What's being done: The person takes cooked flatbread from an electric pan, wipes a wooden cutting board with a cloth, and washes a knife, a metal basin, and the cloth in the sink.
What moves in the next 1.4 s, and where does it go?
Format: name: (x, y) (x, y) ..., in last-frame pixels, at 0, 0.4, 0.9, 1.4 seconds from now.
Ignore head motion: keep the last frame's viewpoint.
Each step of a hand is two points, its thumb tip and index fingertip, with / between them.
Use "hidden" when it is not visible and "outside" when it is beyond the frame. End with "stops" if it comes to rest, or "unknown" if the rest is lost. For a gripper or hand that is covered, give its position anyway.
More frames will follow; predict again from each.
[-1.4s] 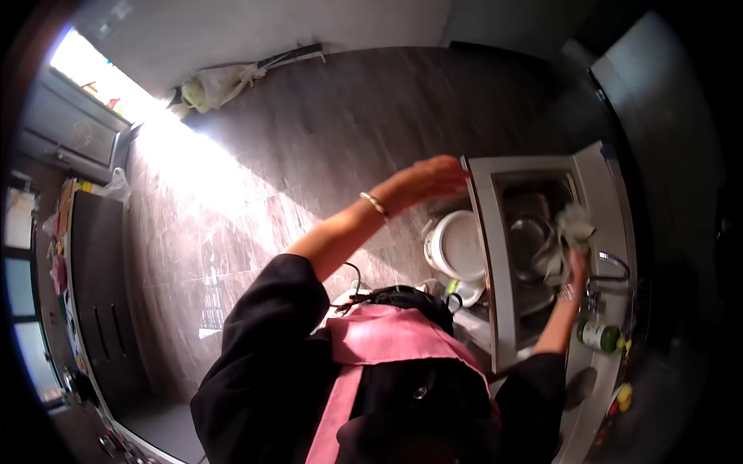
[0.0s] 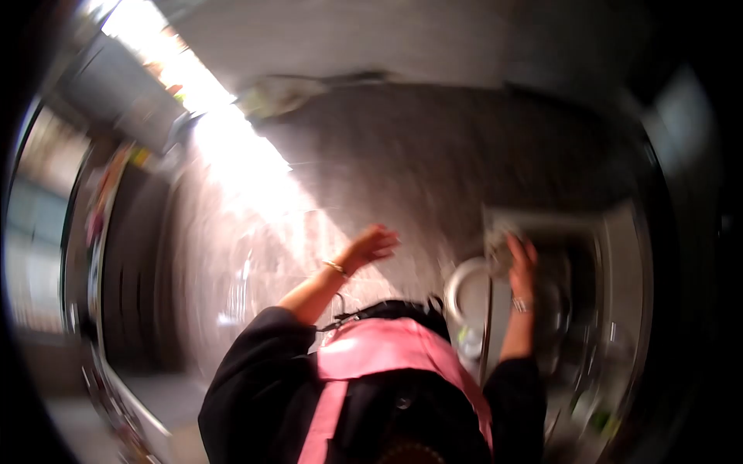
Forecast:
left hand: (379, 229)/(384, 227) (280, 252)/(286, 248) (203, 239)/(205, 235) (180, 265)/(182, 265)
right hand: (515, 240)/(513, 232) (473, 215)/(479, 209) (354, 215)/(353, 216) (258, 170)/(258, 170)

